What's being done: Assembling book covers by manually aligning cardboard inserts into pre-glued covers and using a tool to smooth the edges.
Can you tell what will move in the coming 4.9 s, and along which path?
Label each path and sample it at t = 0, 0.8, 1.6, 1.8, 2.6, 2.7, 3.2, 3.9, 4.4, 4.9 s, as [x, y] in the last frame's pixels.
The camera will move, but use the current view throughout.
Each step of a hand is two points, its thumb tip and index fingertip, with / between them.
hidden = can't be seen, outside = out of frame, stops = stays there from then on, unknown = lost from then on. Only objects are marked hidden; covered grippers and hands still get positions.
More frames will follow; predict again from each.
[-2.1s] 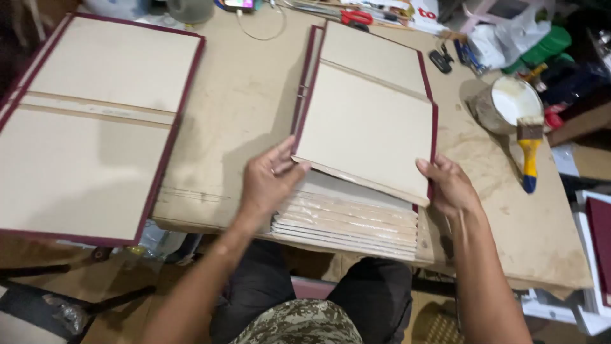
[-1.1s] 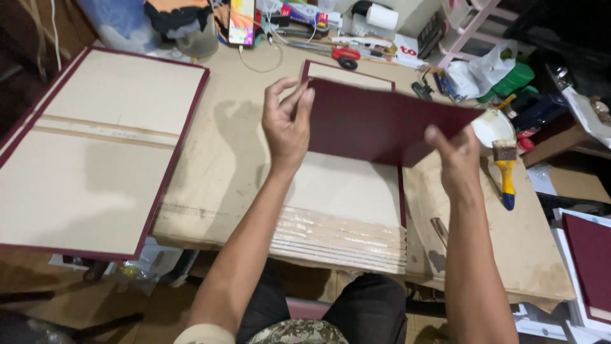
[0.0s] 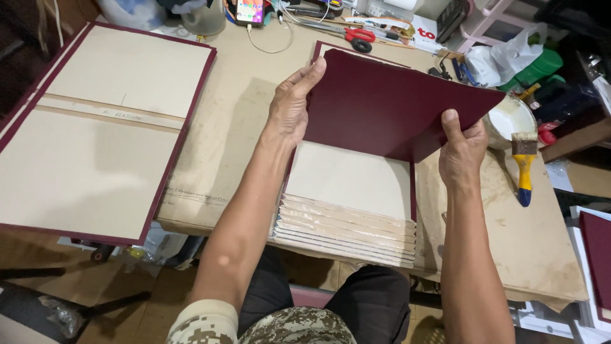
maroon book cover with cardboard inserts: [377, 124] [377, 125] [352, 153] [354, 152] [353, 156] [354, 157] [351, 160] [348, 163] [374, 109] [381, 100]
left hand: [323, 65]/[326, 63] [294, 72]/[319, 79] [293, 231]/[290, 219] [286, 243]/[294, 225] [286, 254]/[288, 260] [285, 254]/[284, 262] [281, 261]/[289, 261] [282, 242]/[285, 252] [307, 147]/[311, 133] [295, 138]/[300, 132]
right hand: [448, 111]/[455, 100] [447, 122]/[454, 117] [450, 268]/[451, 242] [424, 225]/[424, 200] [418, 236]/[433, 214] [420, 235]/[434, 214] [418, 236]/[429, 217] [416, 239]/[426, 224] [408, 181]/[413, 164] [408, 174]/[411, 168]

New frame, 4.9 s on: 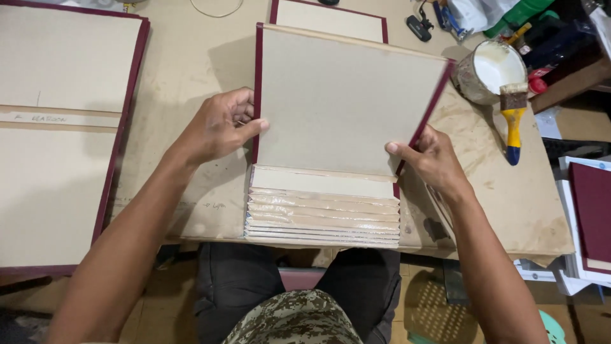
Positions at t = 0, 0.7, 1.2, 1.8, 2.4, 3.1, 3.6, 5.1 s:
maroon book cover with cardboard inserts: [351, 67] [386, 32] [317, 64] [319, 64] [321, 63] [320, 64] [316, 63] [304, 58]
flat brown smoothing stick: [439, 210] [439, 210] [439, 210] [439, 202] [412, 200] [394, 189] [368, 177] [317, 164]
left hand: [257, 125]/[262, 116] [262, 67]/[250, 9] [335, 189]/[349, 136] [348, 170]/[347, 155] [337, 173]/[332, 166] [362, 161]/[366, 147] [353, 160]/[361, 148] [299, 153]/[311, 140]
right hand: [390, 150]/[394, 143] [401, 100]/[392, 110] [382, 126]/[383, 133] [427, 197]/[432, 192] [417, 195]/[402, 186] [388, 193]/[383, 183] [366, 189]/[369, 172] [320, 170]/[320, 155]

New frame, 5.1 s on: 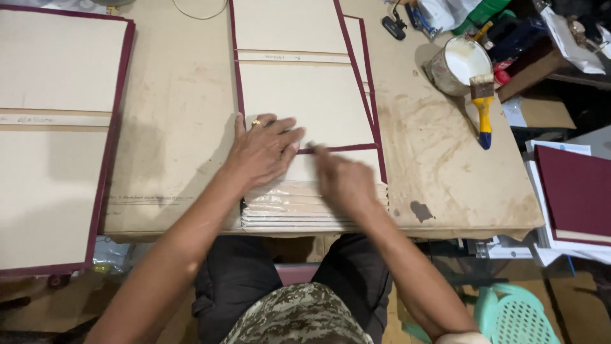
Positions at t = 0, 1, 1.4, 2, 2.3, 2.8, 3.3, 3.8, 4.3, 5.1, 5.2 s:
maroon book cover with cardboard inserts: [294, 58] [287, 61] [288, 62] [307, 62] [306, 60] [300, 61] [299, 59] [305, 62] [311, 95] [305, 103] [307, 101]
flat brown smoothing stick: [314, 149] [287, 145] [301, 138] [398, 147] [388, 156] [375, 148] [247, 143] [413, 165] hidden hidden hidden
left hand: [293, 148]/[302, 136] [245, 156]/[255, 131] [245, 158]/[257, 130] [252, 157]/[263, 135] [243, 144]/[251, 127] [242, 149]/[248, 129] [241, 147]/[249, 126] [246, 138]/[256, 124] [218, 35]/[190, 21] [224, 61]/[210, 29] [225, 60]/[211, 27]
right hand: [313, 162]/[312, 150] [294, 155]/[292, 143] [313, 148]/[311, 136] [393, 153]/[395, 146] [377, 166]/[379, 156] [374, 154]/[379, 148] [261, 158]/[257, 140] [420, 153]/[431, 133] [393, 53]/[389, 58] [391, 68]/[394, 78] [394, 67]/[398, 84]

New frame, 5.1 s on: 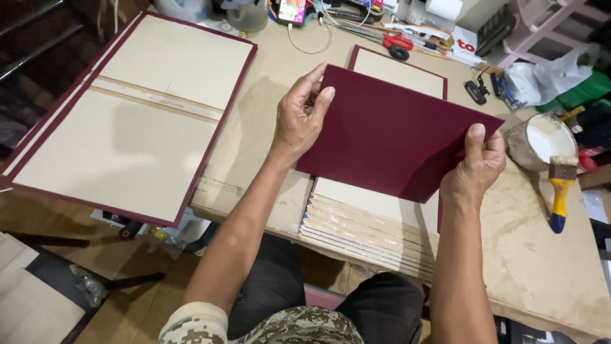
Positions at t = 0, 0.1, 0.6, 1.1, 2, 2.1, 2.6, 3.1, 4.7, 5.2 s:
maroon book cover with cardboard inserts: [387, 139] [390, 138] [398, 144] [397, 147] [387, 149] [386, 148] [383, 150] [396, 153] [172, 106] [172, 106]
flat brown smoothing stick: hidden hidden hidden hidden hidden hidden [479, 243] hidden [477, 214] [490, 221]
left hand: [330, 91]/[326, 64] [332, 90]/[328, 63] [334, 76]/[340, 74] [342, 105]/[327, 69] [330, 90]/[317, 74] [327, 94]/[317, 78] [330, 94]/[324, 68] [344, 100]/[328, 67] [34, 182]/[46, 194] [310, 175]/[310, 160]
right hand: [477, 126]/[477, 135] [480, 125]/[479, 141] [491, 136]/[487, 162] [497, 148]/[487, 162] [499, 163]/[516, 156] [495, 166]/[500, 158] [482, 164]/[514, 151] [488, 165]/[517, 151] [474, 245]/[470, 224] [442, 228]/[445, 221]

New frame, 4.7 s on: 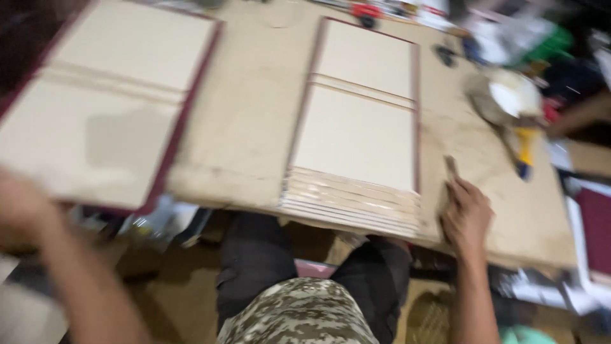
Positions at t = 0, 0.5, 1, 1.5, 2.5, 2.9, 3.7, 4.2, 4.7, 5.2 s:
left hand: outside/[15, 191] [290, 145]/[289, 131] [296, 144]/[294, 135] [293, 140]/[296, 137] [292, 136]/[285, 121] [293, 137]/[288, 122] [309, 145]/[318, 141] [300, 166]/[310, 155] [292, 173]/[300, 154] [280, 180]/[301, 155]
right hand: [451, 202]/[447, 183] [420, 187]/[423, 180] [426, 182]/[428, 178] [430, 182]/[430, 179] [413, 186]/[409, 180] [415, 187]/[410, 187] [421, 162]/[427, 149] [416, 161]/[430, 151] stops

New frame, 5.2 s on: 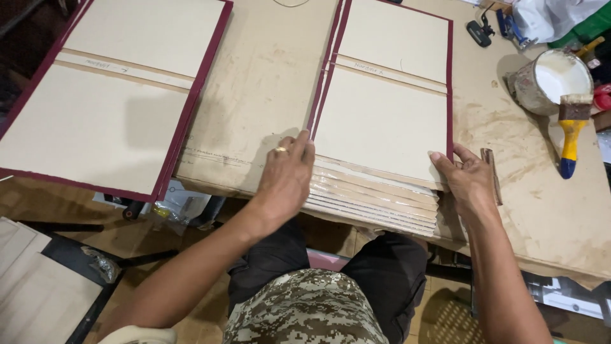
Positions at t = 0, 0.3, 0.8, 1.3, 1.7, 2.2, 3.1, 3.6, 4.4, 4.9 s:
maroon book cover with cardboard inserts: [391, 75] [392, 77] [388, 74] [387, 73] [389, 73] [395, 52] [403, 125] [385, 75] [379, 59] [380, 56]
flat brown smoothing stick: [492, 174] [492, 174] [492, 174] [492, 174] [492, 174] [492, 174] [492, 174] [492, 174] [469, 174] [425, 149]
left hand: [288, 173]/[310, 146] [281, 154]/[300, 153] [292, 149]/[307, 147] [298, 142]/[301, 143] [321, 120]/[316, 104] [325, 119]/[328, 101] [311, 76]/[312, 80] [328, 142]/[313, 100] [387, 154]/[384, 127] [384, 150]/[386, 129]
right hand: [434, 156]/[452, 146] [441, 156]/[450, 147] [431, 154]/[450, 146] [430, 153]/[448, 145] [455, 150]/[454, 150] [431, 146]/[438, 131] [466, 140]/[467, 129] [435, 155]/[432, 155] [463, 185]/[466, 173] [426, 165]/[427, 154]

